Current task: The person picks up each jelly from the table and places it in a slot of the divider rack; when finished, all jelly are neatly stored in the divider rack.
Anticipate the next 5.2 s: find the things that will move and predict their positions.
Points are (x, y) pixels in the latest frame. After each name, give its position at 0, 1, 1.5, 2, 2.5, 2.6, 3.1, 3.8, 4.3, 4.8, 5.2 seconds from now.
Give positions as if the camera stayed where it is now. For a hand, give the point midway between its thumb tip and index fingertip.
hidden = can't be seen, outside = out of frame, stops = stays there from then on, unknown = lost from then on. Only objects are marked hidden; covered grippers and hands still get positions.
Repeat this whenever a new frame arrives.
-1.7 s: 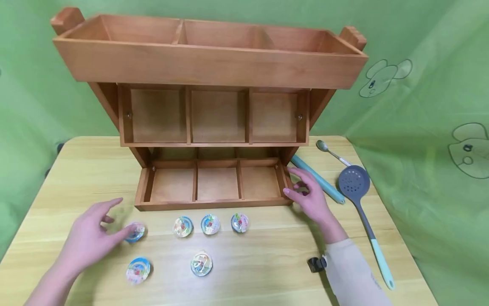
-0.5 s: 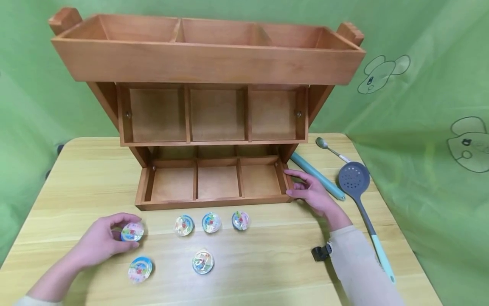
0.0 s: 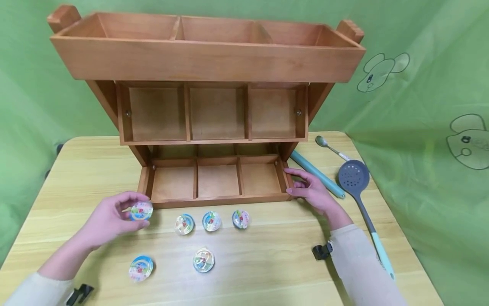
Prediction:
small jelly cup with colorful lid: (141, 211) (177, 171) (182, 171) stops
small jelly cup with colorful lid: (141, 268) (141, 268) (141, 268) (141, 268) (141, 268) (141, 268) (141, 268) (141, 268) (141, 264) (154, 221) (167, 187)
left hand: (162, 213) (195, 171) (198, 171) (199, 171) (187, 171) (183, 173) (162, 220) (164, 267) (163, 264) (174, 223) (186, 187)

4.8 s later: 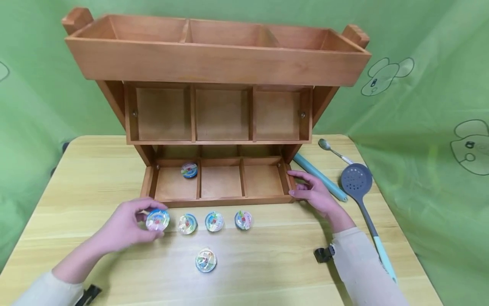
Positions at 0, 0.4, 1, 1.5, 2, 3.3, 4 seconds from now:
small jelly cup with colorful lid: (157, 220) (171, 186) (185, 186) stops
left hand: (178, 222) (190, 187) (203, 185) (204, 187) (190, 190) (200, 226) (200, 231)

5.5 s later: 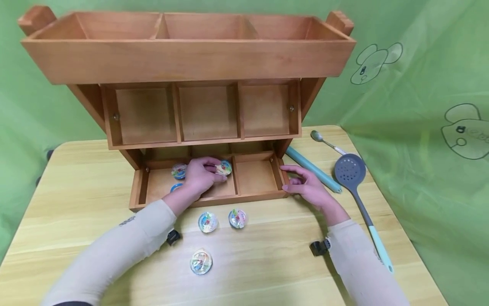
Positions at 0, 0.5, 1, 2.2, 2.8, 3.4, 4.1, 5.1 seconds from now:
small jelly cup with colorful lid: (208, 222) (208, 222) (208, 222) (208, 222) (208, 223) (210, 222) (218, 185) (225, 186)
left hand: (236, 171) (237, 170) (237, 168) (218, 210) (223, 226) (227, 223) (235, 187) (240, 184)

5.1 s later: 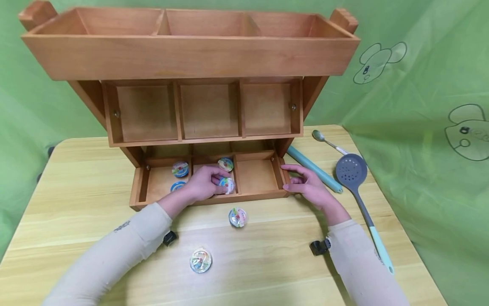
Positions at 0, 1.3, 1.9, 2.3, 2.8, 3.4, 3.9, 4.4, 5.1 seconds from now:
small jelly cup with colorful lid: (201, 260) (201, 260) (200, 260) (203, 256) (221, 228) (250, 179) (263, 166) (266, 163) (268, 163)
left hand: (241, 183) (227, 227) (216, 262) (219, 257) (235, 229) (264, 181) (277, 166) (280, 162) (281, 164)

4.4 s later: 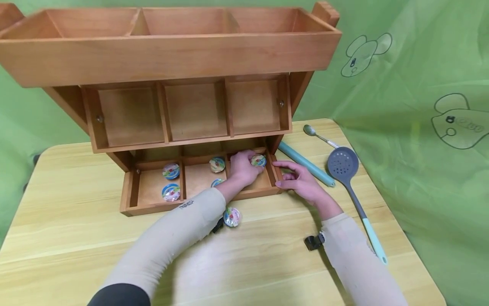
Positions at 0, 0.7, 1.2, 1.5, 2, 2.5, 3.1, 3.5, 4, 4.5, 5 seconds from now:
small jelly cup with colorful lid: (232, 217) (232, 217) (232, 217) (232, 217) (232, 217) (231, 217) (244, 218) (253, 192) (256, 176) (260, 180) (265, 181)
left hand: (272, 159) (273, 161) (264, 164) (250, 176) (247, 213) (248, 216) (261, 217) (269, 193) (273, 176) stops

